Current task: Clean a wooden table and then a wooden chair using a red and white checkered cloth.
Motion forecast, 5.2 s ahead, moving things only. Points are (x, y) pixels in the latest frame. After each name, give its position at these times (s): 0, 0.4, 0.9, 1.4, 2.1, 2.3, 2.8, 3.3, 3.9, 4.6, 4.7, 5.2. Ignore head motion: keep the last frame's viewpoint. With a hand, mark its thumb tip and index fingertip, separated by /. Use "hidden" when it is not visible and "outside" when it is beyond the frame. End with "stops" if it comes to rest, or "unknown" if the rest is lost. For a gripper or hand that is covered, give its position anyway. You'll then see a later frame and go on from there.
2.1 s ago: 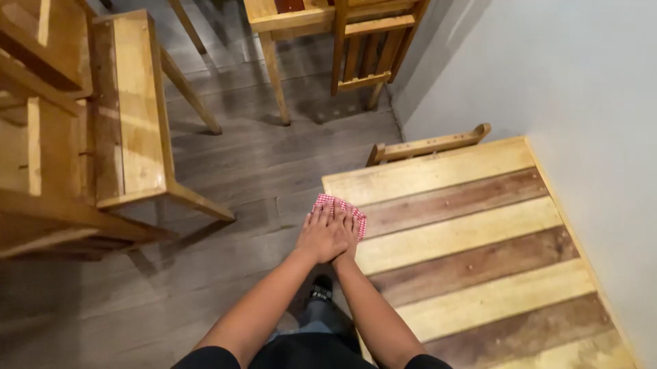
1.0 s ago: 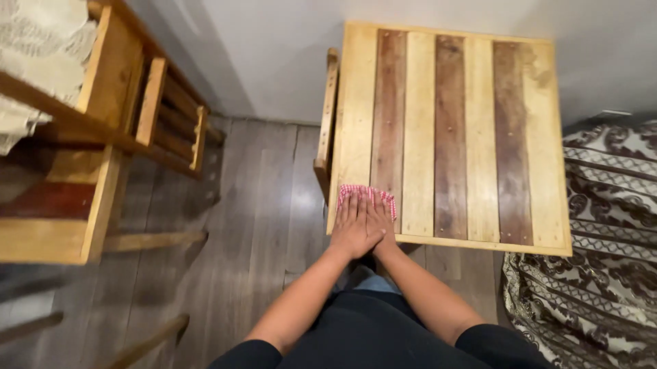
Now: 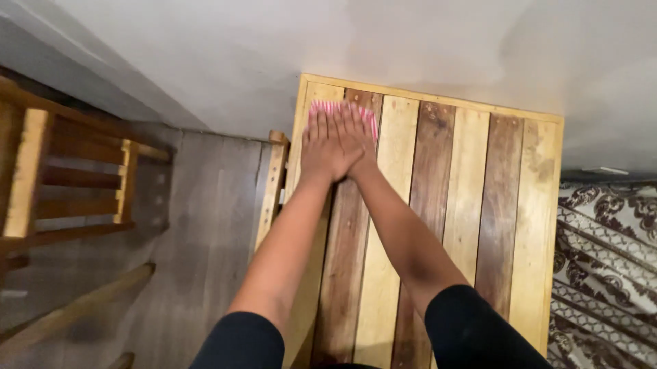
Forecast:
red and white checkered cloth: (343, 117) (341, 107) (338, 210) (343, 347) (395, 348) (401, 331) (407, 256) (421, 141) (426, 131) (466, 321) (473, 342) (473, 340)
left hand: (362, 150)/(329, 113) (359, 138)/(328, 101) (352, 242)/(323, 202) outside/(331, 341) outside/(387, 350) outside/(391, 332) (435, 295)/(394, 252) (445, 174)/(409, 135) (450, 163)/(417, 126) (491, 368)/(458, 318) outside/(465, 338) outside/(464, 336)
right hand: (328, 144)/(333, 113) (324, 135)/(332, 99) (320, 234)/(329, 199) (327, 363)/(335, 329) (379, 356)/(381, 326) (388, 346)/(389, 315) (393, 274)/(396, 244) (406, 165)/(411, 135) (410, 154)/(418, 125) (444, 334)/(453, 305) (450, 354)/(460, 325) (451, 353)/(461, 322)

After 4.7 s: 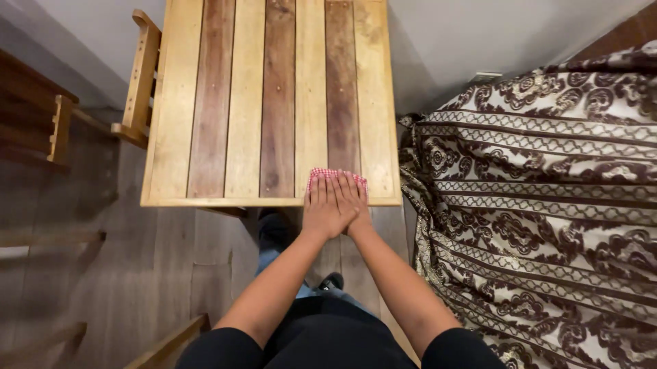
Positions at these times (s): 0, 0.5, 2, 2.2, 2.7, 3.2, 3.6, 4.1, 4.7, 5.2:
red and white checkered cloth: (338, 181) (338, 179) (347, 49) (359, 97) (378, 194) (372, 161) (364, 75) (365, 9) (360, 115) (376, 189)
left hand: (357, 208)/(327, 176) (357, 204)/(326, 174) (366, 72)/(339, 48) (377, 120)/(350, 92) (392, 220)/(364, 188) (387, 188)/(359, 157) (380, 101)/(354, 71) (380, 33)/(357, 9) (380, 138)/(344, 117) (379, 216)/(359, 201)
right hand: (328, 203)/(331, 175) (328, 201)/(330, 171) (342, 81)/(344, 56) (353, 122)/(354, 98) (363, 214)/(366, 185) (359, 183)/(361, 157) (357, 103)/(356, 77) (358, 39)/(361, 13) (353, 141)/(348, 117) (379, 207)/(364, 181)

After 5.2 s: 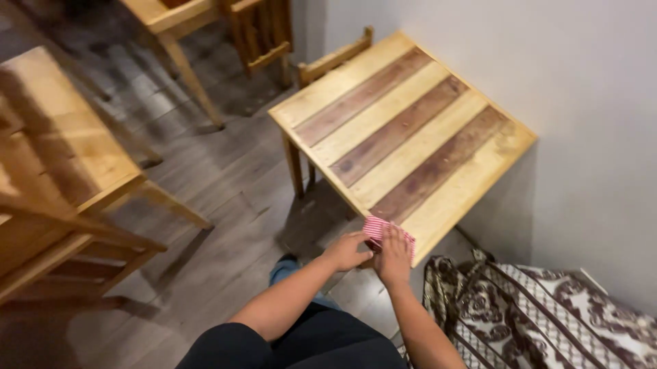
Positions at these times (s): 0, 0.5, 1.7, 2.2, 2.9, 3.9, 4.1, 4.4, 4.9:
red and white checkered cloth: (386, 233) (311, 226) (142, 165) (95, 153) (58, 164) (55, 183) stops
left hand: (370, 255)/(369, 234) (236, 222)/(238, 213) (53, 142)/(68, 140) (15, 130)/(6, 134) outside (180, 28)/(182, 39) (179, 6)/(186, 15) outside outside
right hand: (377, 253)/(385, 225) (309, 222)/(301, 209) (98, 121)/(99, 130) (25, 105)/(30, 109) (14, 128)/(23, 118) (194, 31)/(190, 40) (193, 12)/(189, 22) outside (222, 1)/outside

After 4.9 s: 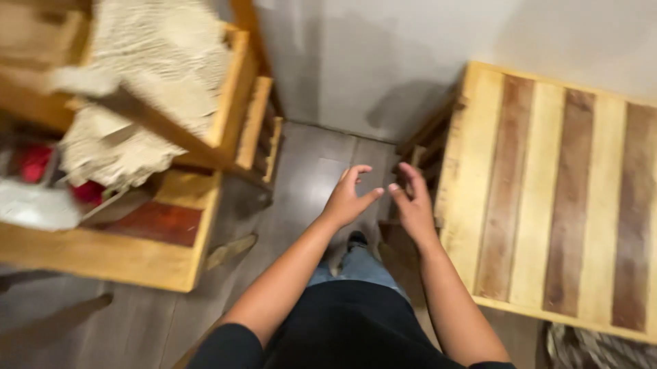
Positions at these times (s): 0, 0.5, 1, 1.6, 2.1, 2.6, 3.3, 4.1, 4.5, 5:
wooden chair with slatted back: (429, 159) (431, 174) (410, 179) (331, 219) (296, 232) (281, 236) (268, 233) (257, 243) (264, 252) (264, 252)
left hand: (379, 192)/(368, 168) (439, 227)/(428, 206) (402, 218)/(396, 197) (309, 261)/(305, 247) (264, 290)/(253, 278) (234, 308)/(219, 295) (206, 294)/(199, 278) (154, 278)/(147, 265) (221, 299)/(203, 298) outside
right hand: (389, 190)/(396, 168) (441, 191)/(446, 181) (401, 154)/(410, 163) (283, 210)/(293, 214) (234, 232)/(249, 233) (201, 239)/(226, 242) (208, 231)/(200, 229) (211, 235)/(183, 220) (240, 264)/(212, 252) outside

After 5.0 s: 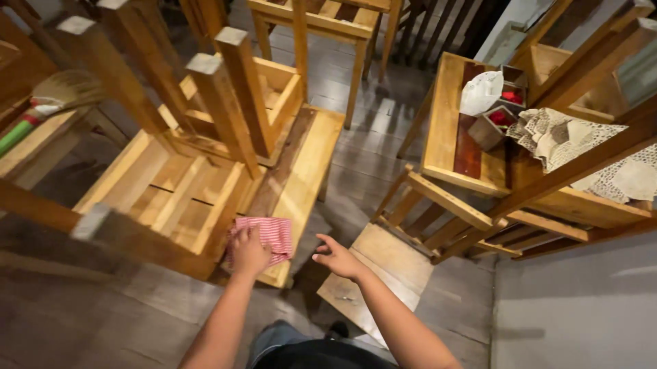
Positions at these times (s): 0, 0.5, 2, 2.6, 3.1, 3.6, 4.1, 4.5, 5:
red and white checkered cloth: (263, 241) (282, 272) outside outside outside outside outside outside (411, 353)
left hand: (271, 245)/(257, 225) (277, 287)/(271, 258) (305, 368)/(314, 348) (263, 351)/(277, 335) (249, 366)/(269, 342) (243, 366)/(261, 341) outside/(287, 352) (347, 351)/(359, 339) (380, 311)/(378, 308)
right hand: (315, 257)/(318, 235) (301, 281)/(328, 266) outside outside/(305, 355) outside/(288, 359) outside/(290, 360) outside (362, 368)/(371, 347) (425, 348)/(438, 325)

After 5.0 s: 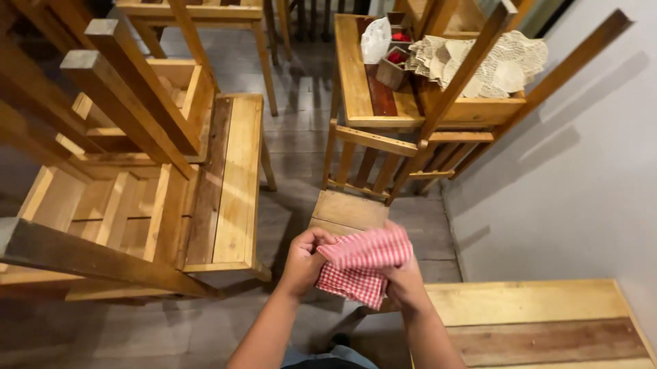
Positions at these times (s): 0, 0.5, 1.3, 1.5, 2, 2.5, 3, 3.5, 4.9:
red and white checkered cloth: (364, 263) (325, 240) (335, 239) (335, 216) (346, 228) (328, 186) (350, 240) (342, 236) (333, 239)
left hand: (336, 248)/(333, 246) (284, 213)/(299, 205) (324, 248)/(325, 245) (313, 232)/(307, 224) (302, 228)/(294, 220) (302, 233)/(296, 229) (305, 240)/(302, 236) (306, 239)/(306, 241) (306, 233)/(309, 238)
right hand: (380, 257)/(384, 234) (349, 229)/(350, 233) (329, 236)/(335, 229) (335, 220)/(334, 210) (337, 234)/(345, 221) (316, 191)/(319, 183) (338, 235)/(346, 231) (332, 237)/(337, 232) (323, 248)/(328, 233)

